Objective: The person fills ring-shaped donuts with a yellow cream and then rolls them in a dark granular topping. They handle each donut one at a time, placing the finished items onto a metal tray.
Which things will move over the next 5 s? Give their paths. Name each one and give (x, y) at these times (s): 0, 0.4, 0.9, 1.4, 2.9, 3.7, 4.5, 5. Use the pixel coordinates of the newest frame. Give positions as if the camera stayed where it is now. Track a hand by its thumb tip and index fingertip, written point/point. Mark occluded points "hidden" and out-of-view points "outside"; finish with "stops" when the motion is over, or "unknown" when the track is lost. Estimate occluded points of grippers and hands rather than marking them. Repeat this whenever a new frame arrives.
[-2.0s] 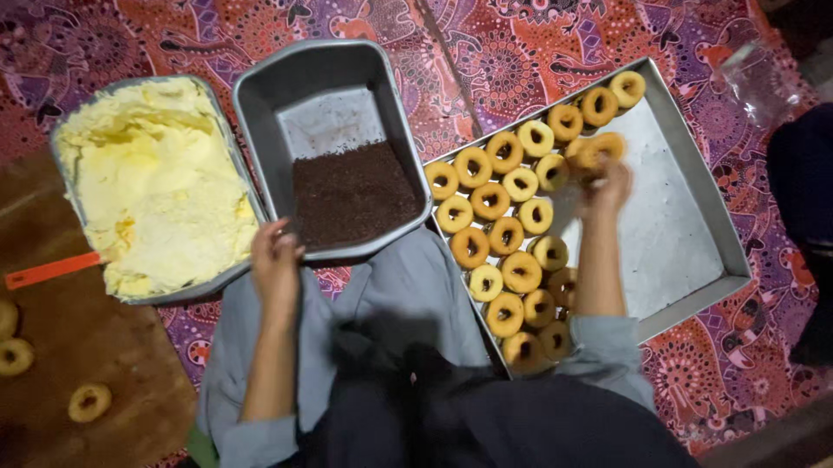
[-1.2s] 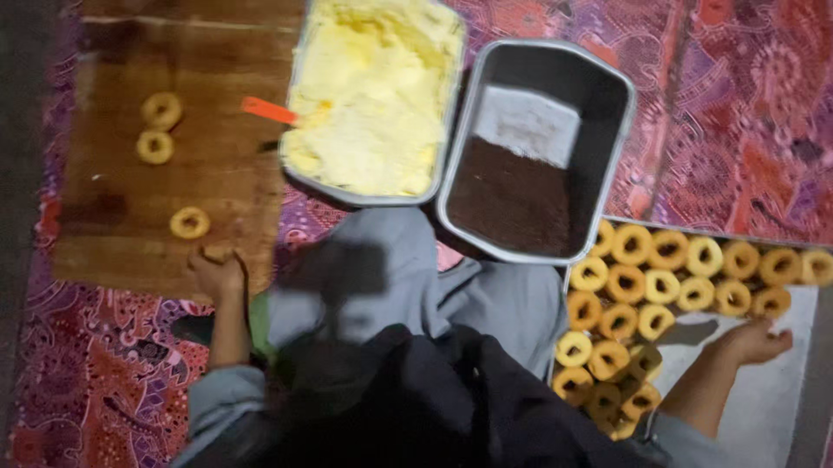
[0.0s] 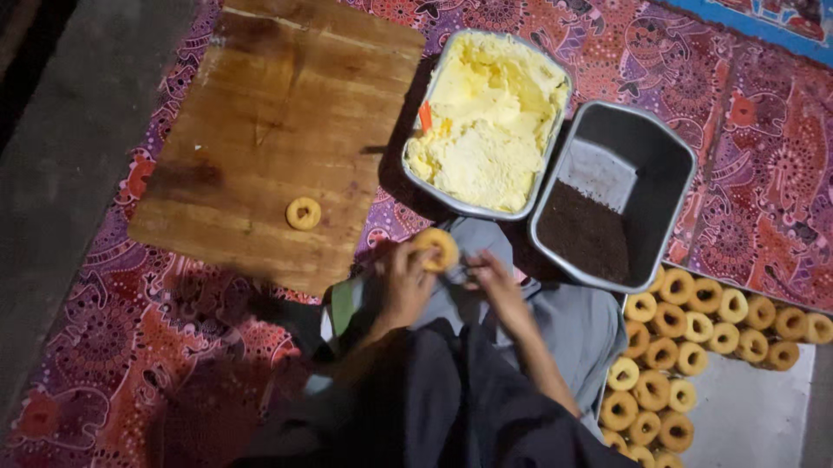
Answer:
ring donut: (435, 248) (473, 261) (454, 169) (437, 183) (670, 224) outside outside hidden
ring donut: (442, 257) (450, 260) (414, 225) (414, 216) (599, 225) (820, 377) hidden hidden
ring donut: (303, 213) (303, 213) (303, 213) (303, 213) (303, 213) (303, 213) (326, 228) (439, 295)
left hand: (427, 269)/(425, 247) (434, 256)/(450, 255) (388, 216)/(409, 208) (387, 212)/(408, 202) (589, 216)/(605, 218) (414, 229)/(412, 224) (341, 225)/(314, 214) (433, 307)/(411, 281)
right hand: (495, 272)/(493, 258) (478, 266)/(487, 245) (443, 195)/(445, 178) (439, 208)/(441, 195) (651, 242)/(673, 230) outside (753, 303)/(783, 308) (448, 290)/(445, 263)

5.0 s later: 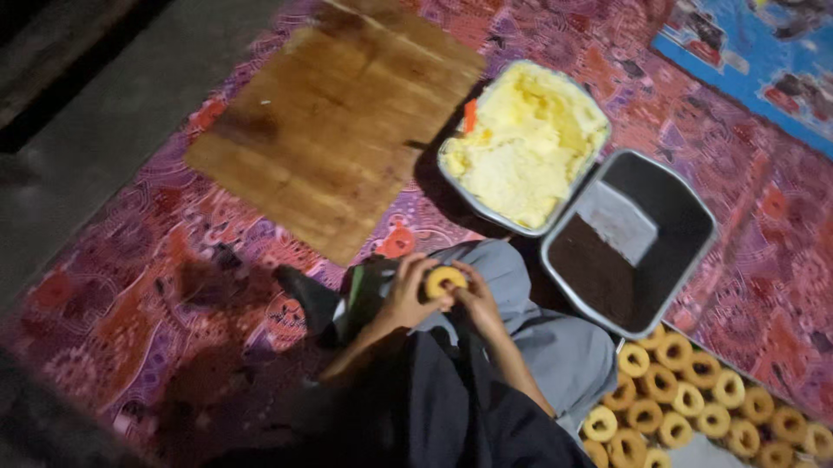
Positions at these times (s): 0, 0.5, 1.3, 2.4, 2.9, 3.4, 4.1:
ring donut: (445, 283) (435, 289) (362, 283) hidden hidden hidden (399, 266)
wooden board piled with donuts: hidden outside outside outside (204, 271) (301, 181) (329, 137)
left hand: (437, 292)/(423, 260) outside (40, 456)/outside outside (194, 427)/(174, 433) (209, 262)/(210, 260) (223, 194)/(230, 192)
right hand: (452, 288)/(456, 263) (437, 288)/(436, 275) (360, 282)/(353, 263) (188, 355)/(158, 335) (365, 290)/(343, 274) (378, 276)/(374, 253) (406, 271)/(410, 254)

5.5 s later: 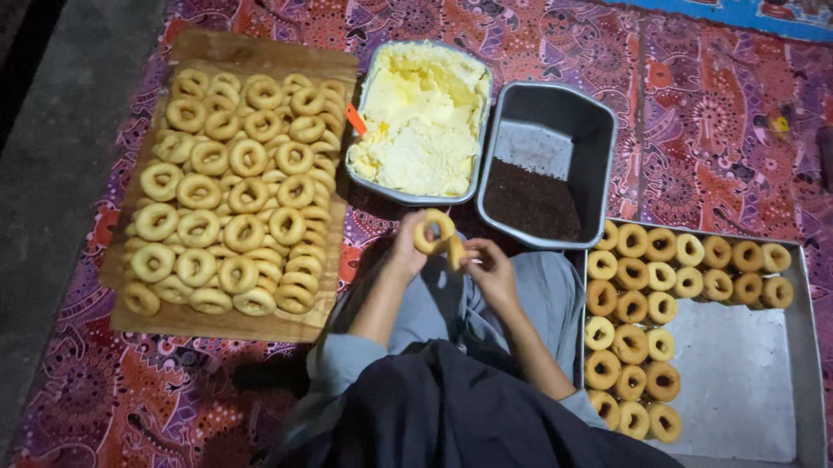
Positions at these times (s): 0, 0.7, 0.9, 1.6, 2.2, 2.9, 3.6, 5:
ring donut: (454, 252) (436, 205) (388, 170) (383, 175) (364, 194) (501, 191) (565, 185) (685, 312)
ring donut: (433, 231) (410, 258) (384, 253) (374, 228) (370, 231) (448, 232) (503, 205) hidden
left hand: (421, 211)/(422, 216) (389, 233)/(400, 239) (355, 237)/(369, 237) (338, 221)/(359, 209) (337, 222)/(356, 212) (438, 217)/(451, 211) (510, 184)/(521, 185) (300, 291)/(267, 299)
right hand: (461, 260)/(465, 246) (441, 215)/(445, 197) (395, 189)/(392, 170) (379, 206)/(371, 192) (378, 211)/(373, 199) (503, 200)/(505, 189) (569, 196)/(570, 186) (693, 298)/(726, 310)

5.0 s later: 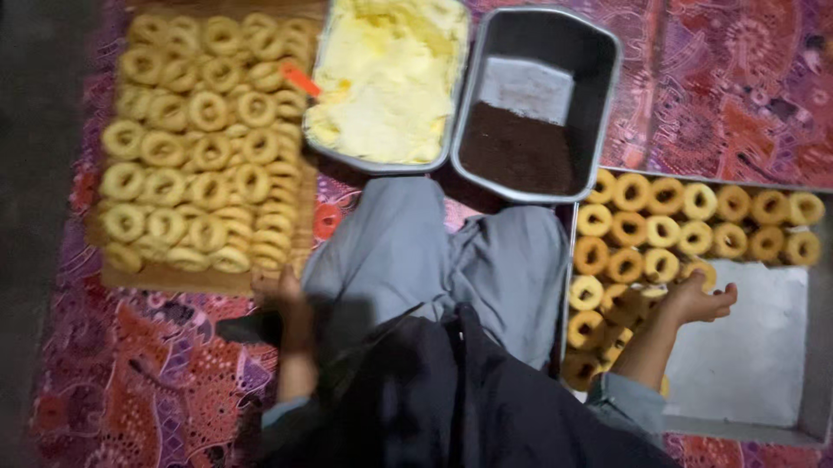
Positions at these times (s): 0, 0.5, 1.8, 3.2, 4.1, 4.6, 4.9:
ring donut: hidden (210, 231) (325, 168) (369, 195) (546, 154) (552, 138) (633, 191)
ring donut: hidden (164, 234) (328, 197) (352, 201) (501, 150) (524, 160) (609, 208)
left hand: (285, 261)/(253, 270) (188, 237)/(173, 253) (303, 193)/(324, 183) (330, 195)/(355, 186) (498, 160)/(496, 155) (516, 147)/(532, 139) (535, 160)/(530, 128)
right hand: (700, 264)/(736, 278) (542, 209)/(560, 197) (335, 181)/(326, 166) (385, 225)/(369, 207) (564, 157)/(557, 146) (566, 145)/(583, 127) (638, 205)/(635, 203)

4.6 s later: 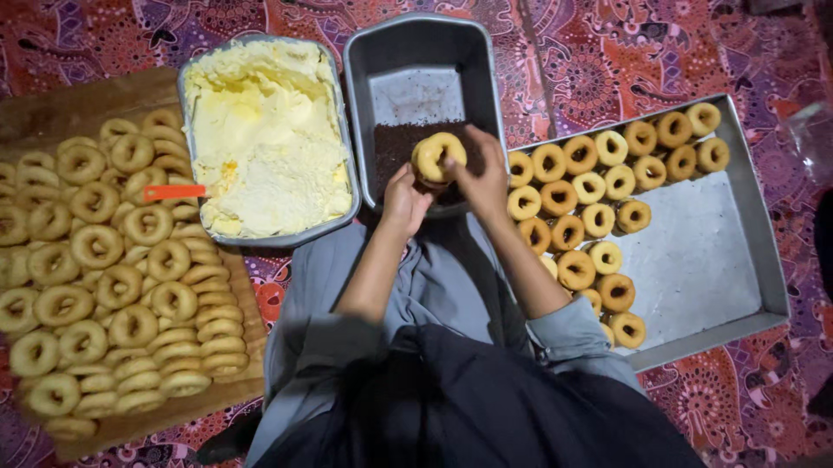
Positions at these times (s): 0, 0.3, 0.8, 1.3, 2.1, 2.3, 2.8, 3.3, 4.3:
ring donut: (439, 157) (539, 168) (647, 248) (633, 253) stops
ring donut: (428, 177) (525, 192) hidden hidden hidden hidden hidden hidden hidden
pale ring donut: hidden hidden hidden (50, 408) (64, 347) (276, 297) (218, 252) (224, 239) (278, 252)
pale ring donut: hidden hidden hidden (29, 369) (87, 344) (255, 316) (250, 304) (239, 290) (292, 269)
left hand: (416, 167)/(429, 152) (437, 176)/(419, 147) (324, 282)/(319, 266) (127, 381)/(117, 386) (93, 347)/(62, 355) (250, 312)/(228, 295) (231, 294)/(242, 288) (215, 294)/(232, 275) (271, 265)/(291, 243)
right hand: (455, 159)/(464, 135) (550, 180)/(549, 177) (645, 243)/(642, 237) (629, 241)/(659, 240) (397, 227)/(397, 206) (299, 289)/(294, 262) (246, 271)/(231, 250) (242, 261)/(228, 247) (299, 272)/(287, 259)

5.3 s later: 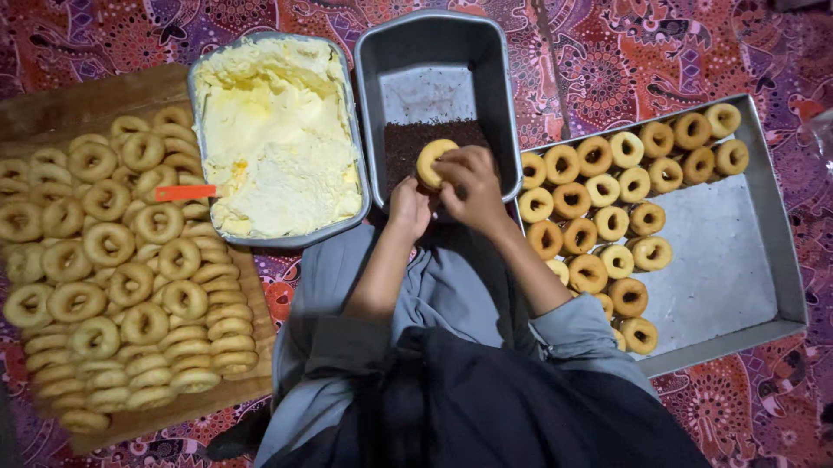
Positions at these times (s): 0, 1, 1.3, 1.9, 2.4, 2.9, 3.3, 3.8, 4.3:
pale ring donut: (437, 162) (675, 304) (658, 311) stops
ring donut: (185, 299) (185, 299) (185, 299) (183, 301) (322, 289) (276, 287) (238, 295) (242, 264) (240, 279)
ring donut: (143, 324) (143, 324) (143, 324) (150, 329) (297, 295) (276, 300) (257, 290) (270, 287) (271, 293)
left hand: (418, 174)/(433, 163) (279, 295)/(266, 290) (197, 315)/(182, 320) (185, 302)/(166, 315) (308, 294)/(275, 298) (252, 297)/(264, 285) (234, 292)/(254, 270) (242, 289)/(263, 270) (241, 289)/(264, 270)
right hand: (452, 179)/(449, 163) (678, 296)/(670, 291) (682, 296)/(697, 299) (622, 262)/(643, 252) (388, 292)/(384, 273) (282, 290)/(289, 272) (255, 293)/(242, 278) (264, 281)/(250, 269) (262, 302)/(244, 283)

